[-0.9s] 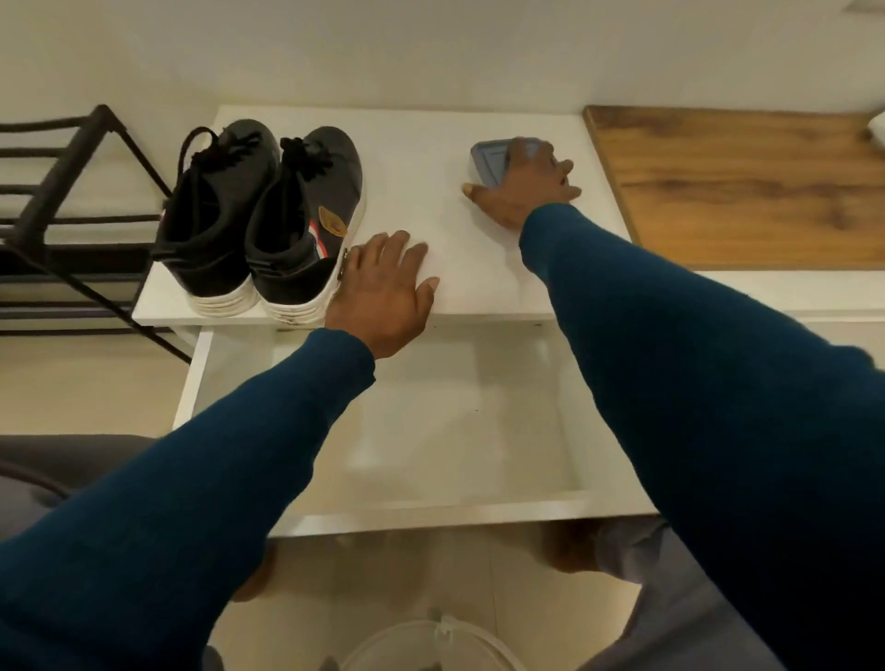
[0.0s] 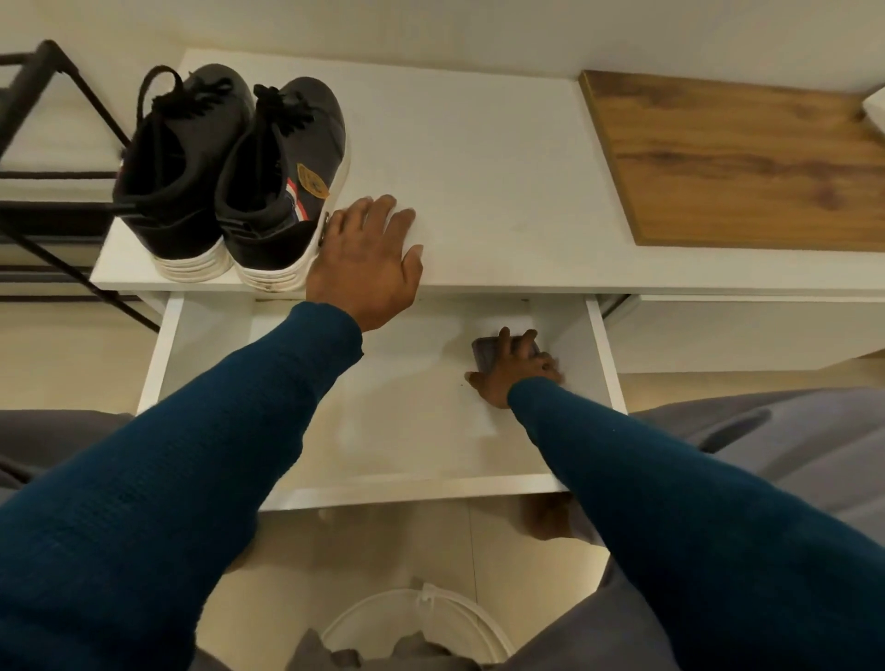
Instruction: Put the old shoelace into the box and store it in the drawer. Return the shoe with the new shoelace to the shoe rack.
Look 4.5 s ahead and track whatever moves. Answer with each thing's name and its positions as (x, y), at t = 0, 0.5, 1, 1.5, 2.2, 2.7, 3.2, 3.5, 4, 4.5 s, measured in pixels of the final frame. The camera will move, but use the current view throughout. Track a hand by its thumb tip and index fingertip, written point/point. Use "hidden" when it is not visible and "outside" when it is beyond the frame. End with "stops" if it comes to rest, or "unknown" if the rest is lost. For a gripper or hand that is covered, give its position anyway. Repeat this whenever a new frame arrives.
small grey box: (503, 357) (511, 359) (568, 502) (568, 502) hidden hidden hidden hidden hidden hidden
white drawer: (394, 404) (394, 404) (398, 427) (383, 393) (382, 340) (303, 345) hidden hidden hidden hidden
black sneaker with white sole: (182, 172) (182, 172) (182, 172) (182, 172) (182, 172) (178, 146) (202, 83) outside outside outside
black sneaker with white sole: (283, 180) (283, 180) (283, 180) (283, 180) (283, 180) (277, 166) (300, 107) (232, 20) outside outside
left hand: (411, 248)/(400, 214) (411, 248)/(399, 213) (413, 296)/(403, 239) (352, 391)/(372, 262) (339, 294)/(355, 271) (194, 211)/(172, 188) (222, 140)/(210, 156) outside/(75, 53) unknown
right hand: (469, 377)/(510, 334) (468, 387)/(510, 340) (404, 516)/(395, 471) (400, 404)/(422, 282) (420, 301)/(428, 268) (220, 249)/(254, 208) (235, 160)/(279, 191) outside/(180, 49) unknown

